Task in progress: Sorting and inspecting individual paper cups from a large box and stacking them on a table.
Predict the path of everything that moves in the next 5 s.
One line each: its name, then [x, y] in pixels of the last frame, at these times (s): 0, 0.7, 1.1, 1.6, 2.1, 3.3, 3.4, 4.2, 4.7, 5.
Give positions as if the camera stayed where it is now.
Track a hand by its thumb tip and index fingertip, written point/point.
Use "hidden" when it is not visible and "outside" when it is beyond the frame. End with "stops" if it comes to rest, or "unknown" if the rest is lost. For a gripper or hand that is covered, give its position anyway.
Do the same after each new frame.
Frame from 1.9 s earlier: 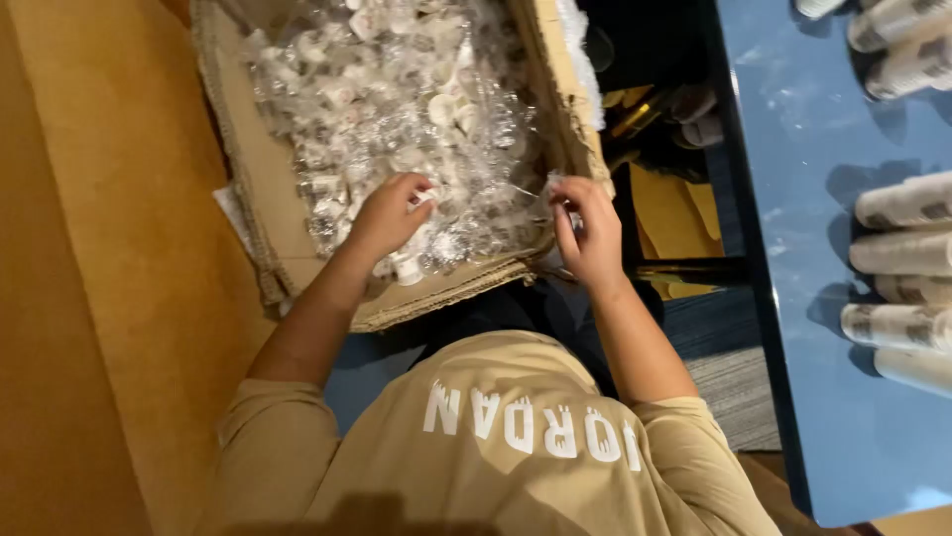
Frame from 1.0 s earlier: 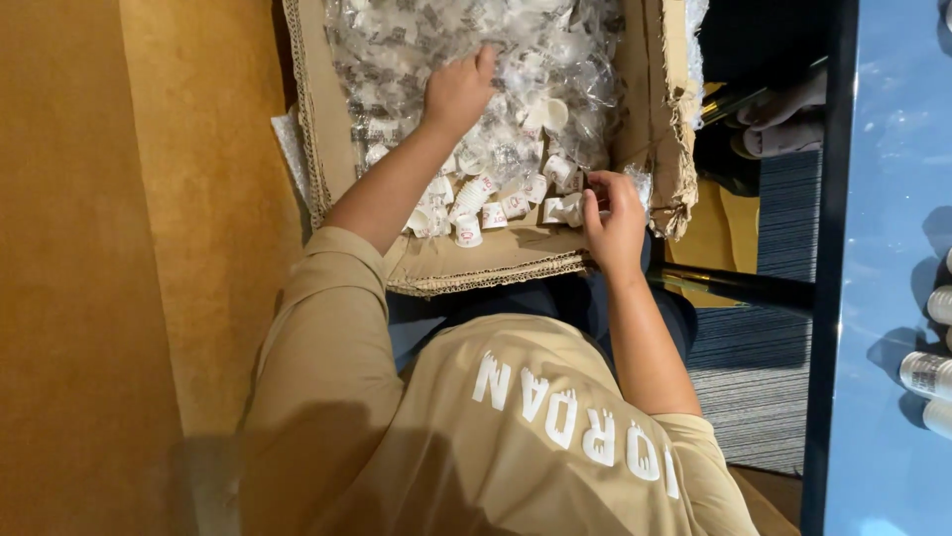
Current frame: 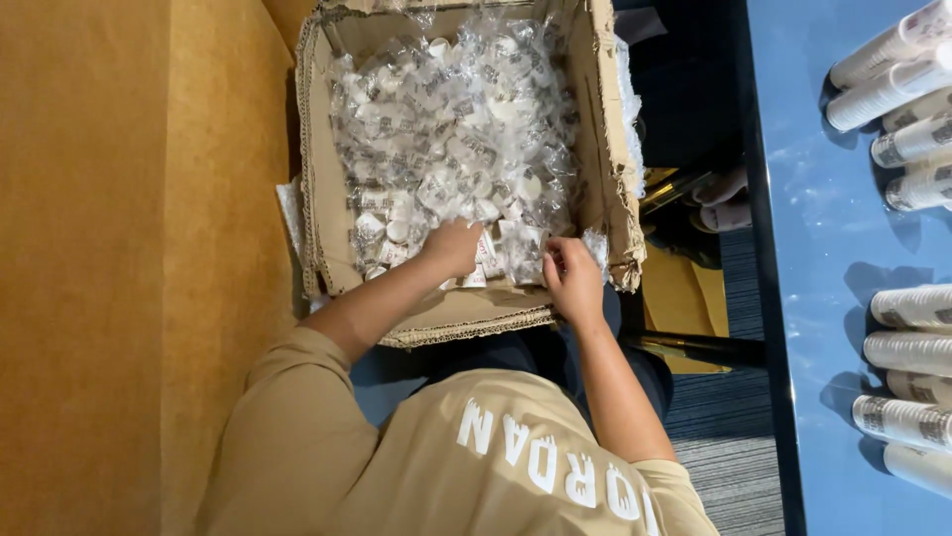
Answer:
stack of white paper cups: hidden [514, 251] [516, 248] [518, 248] [518, 250] [557, 234] [558, 231] [529, 242] [528, 244] [516, 252]
heap of clear plastic wrappers: [458, 134] [458, 134] [458, 134] [458, 134] [485, 133] [458, 129] stops
small white paper cup: hidden hidden hidden hidden [425, 206] [498, 255] [515, 261] hidden hidden hidden
small white paper cup: hidden hidden hidden hidden hidden hidden hidden hidden [422, 243] [487, 213]
left hand: [461, 259]/[475, 229] [506, 241]/[506, 209] [381, 188]/[379, 184] [401, 206]/[400, 186] [435, 146]/[438, 148] [494, 275]/[508, 241] [506, 279]/[516, 243] [377, 233]/[378, 227] [406, 255]/[423, 229] [470, 232]/[469, 202]
right hand: [546, 257]/[551, 244] [513, 276]/[516, 231] [518, 276]/[521, 233] [516, 274]/[522, 233] [516, 275]/[521, 234] [536, 253]/[571, 210] [535, 248]/[569, 209] [512, 265]/[534, 220] [511, 269]/[542, 219] [508, 277]/[523, 242]

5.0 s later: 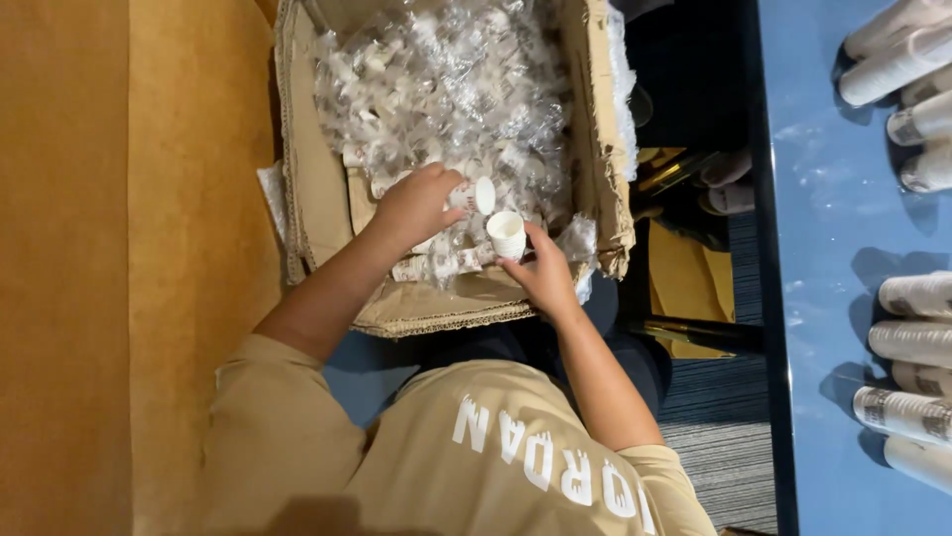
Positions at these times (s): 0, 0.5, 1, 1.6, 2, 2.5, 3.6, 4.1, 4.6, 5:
heap of clear plastic wrappers: [454, 97] [454, 97] [454, 97] [454, 97] [454, 97] [454, 97] [448, 124] [434, 111] [356, 140] [363, 148]
small white paper cup: [476, 195] [512, 203] hidden hidden hidden hidden hidden hidden hidden hidden
left hand: [459, 216]/[457, 184] [506, 233]/[499, 214] [467, 221]/[477, 174] [508, 254]/[543, 220] [385, 179]/[387, 174] [415, 187]/[399, 179] [421, 202]/[397, 202] [505, 159]/[520, 136] [364, 176]/[363, 166] [521, 167]/[522, 146]

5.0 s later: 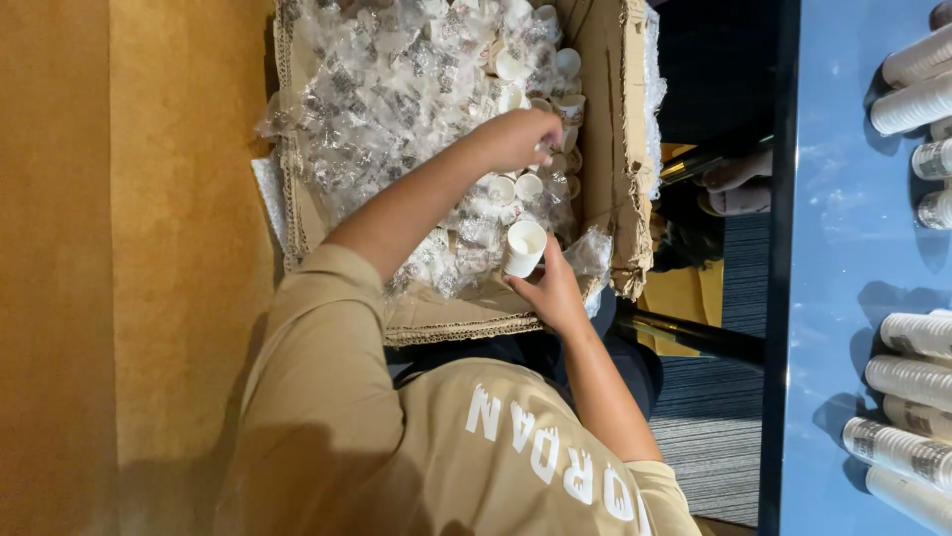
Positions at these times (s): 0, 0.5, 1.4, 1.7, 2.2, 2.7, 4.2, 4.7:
small printed paper cups: hidden hidden [543, 109] [568, 116] [529, 176] hidden hidden hidden
left hand: [548, 165]/[552, 143] [522, 99]/[521, 80] [556, 141]/[562, 117] [559, 137]/[559, 96] [511, 171]/[532, 147] [512, 220]/[515, 197] [536, 215]/[533, 206] [538, 127]/[542, 119]
right hand: [508, 279]/[530, 232] [512, 274]/[537, 227] [514, 269]/[544, 226] [516, 267]/[545, 226] [510, 266]/[542, 219] [505, 273]/[530, 226] [513, 279]/[534, 232] [517, 268]/[549, 224]

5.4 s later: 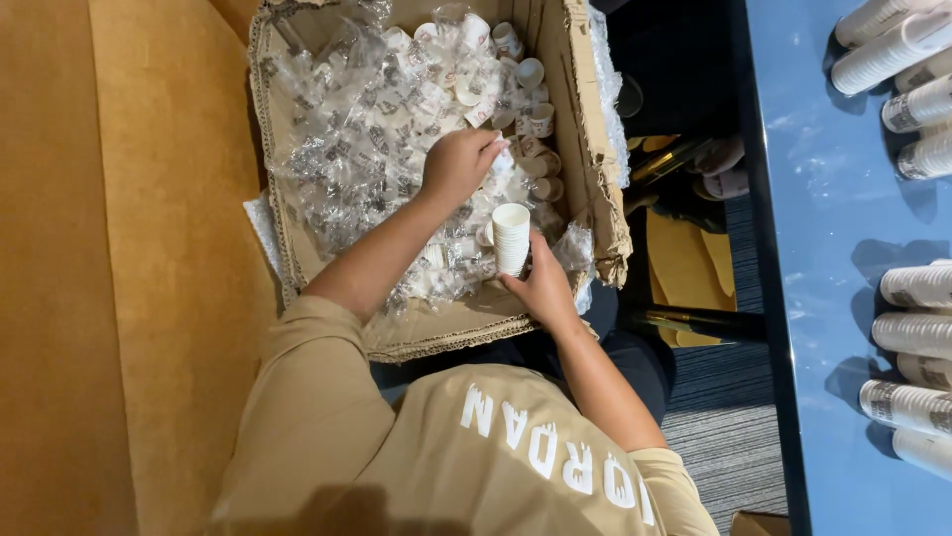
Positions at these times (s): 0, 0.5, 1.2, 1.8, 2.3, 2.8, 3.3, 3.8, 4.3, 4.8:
stack of white paper cups: [510, 240] [517, 236] [506, 237] [503, 244] [504, 239] [512, 239] [508, 240] [531, 234] [514, 236] [511, 249]
small printed paper cup: hidden hidden hidden hidden hidden [518, 143] [509, 210] hidden hidden hidden
small printed paper cup: hidden hidden hidden hidden hidden hidden hidden [476, 146] [499, 137] [508, 197]
left hand: [502, 145]/[495, 140] [502, 144]/[502, 140] [489, 146]/[483, 131] [511, 201]/[512, 195] [514, 161]/[514, 153] [516, 146]/[505, 145] [508, 219]/[509, 213] [477, 155]/[471, 132] [522, 153]/[501, 105] [534, 248]/[547, 202]
right hand: [501, 276]/[522, 229] [502, 272]/[525, 228] [496, 276]/[518, 228] [495, 281]/[512, 233] [494, 278]/[512, 239] [497, 277]/[519, 232] [493, 277]/[515, 238] [503, 265]/[533, 232] [497, 276]/[520, 236] [498, 284]/[515, 250]

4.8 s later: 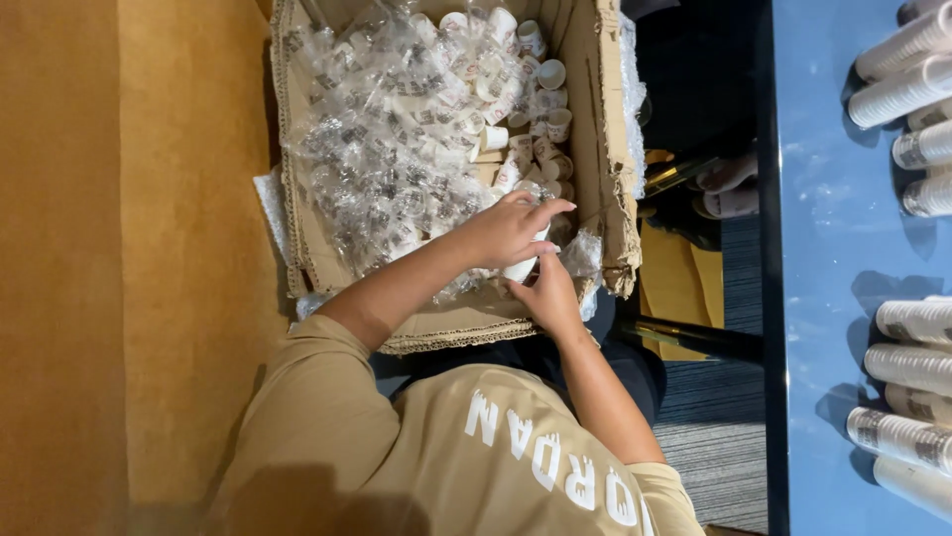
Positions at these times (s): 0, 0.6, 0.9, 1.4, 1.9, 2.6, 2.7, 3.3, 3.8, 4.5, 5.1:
stack of white paper cups: [525, 247] [534, 242] [570, 235] [719, 195] [660, 200] [652, 242] [648, 253] [613, 279] [601, 256] [591, 255] [577, 268]
clear plastic cup sleeve: hidden [416, 35] [503, 116] [586, 273] [578, 287] [587, 297] [590, 300] [588, 294] [591, 307] [573, 316] [561, 359]
left hand: [550, 249]/[567, 204] [422, 46]/[416, 17] [496, 116]/[493, 94] [577, 266]/[611, 201] [590, 291]/[606, 201] [607, 293]/[619, 218] [604, 303]/[625, 230] [609, 312]/[634, 244] [595, 285]/[579, 193] [598, 269]/[602, 211] [586, 287]/[570, 213]
right hand: [508, 282]/[528, 249] [508, 275]/[535, 238] [533, 268]/[562, 230] [638, 247]/[702, 185] [605, 267]/[657, 190] [655, 285]/[722, 199] [693, 307]/[782, 220] [612, 306]/[629, 265] [582, 318]/[661, 267] [571, 308]/[583, 303] [570, 300]/[587, 298]

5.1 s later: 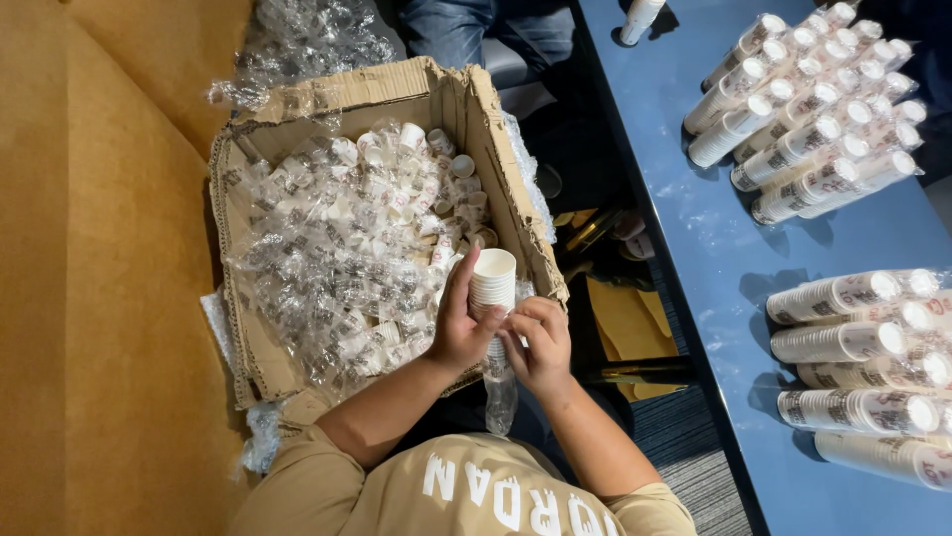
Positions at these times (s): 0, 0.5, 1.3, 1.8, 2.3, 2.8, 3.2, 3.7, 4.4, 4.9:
stack of white paper cups: [492, 295] [508, 306] [484, 287] [502, 291] [496, 290] [492, 288] [488, 298] [474, 293] [489, 287] [481, 286]
clear plastic cup sleeve: [500, 380] [498, 379] hidden hidden hidden [502, 291] [497, 307] [488, 290] [504, 295] [485, 304]
left hand: [503, 309]/[475, 251] [497, 313]/[502, 268] [469, 289]/[477, 257] [495, 304]/[494, 293] [491, 305]/[491, 304] [497, 312]/[488, 300] [493, 329]/[490, 292] [457, 304]/[455, 289] [503, 321]/[476, 290] [479, 273]/[469, 270]
right hand: [499, 326]/[510, 319] [500, 325]/[523, 281] [478, 328]/[496, 267] [485, 324]/[505, 261] [499, 299]/[493, 265] [502, 286]/[500, 276] [503, 283]/[505, 272] [510, 260]/[521, 251] [519, 247]/[536, 243] [504, 275]/[509, 242]

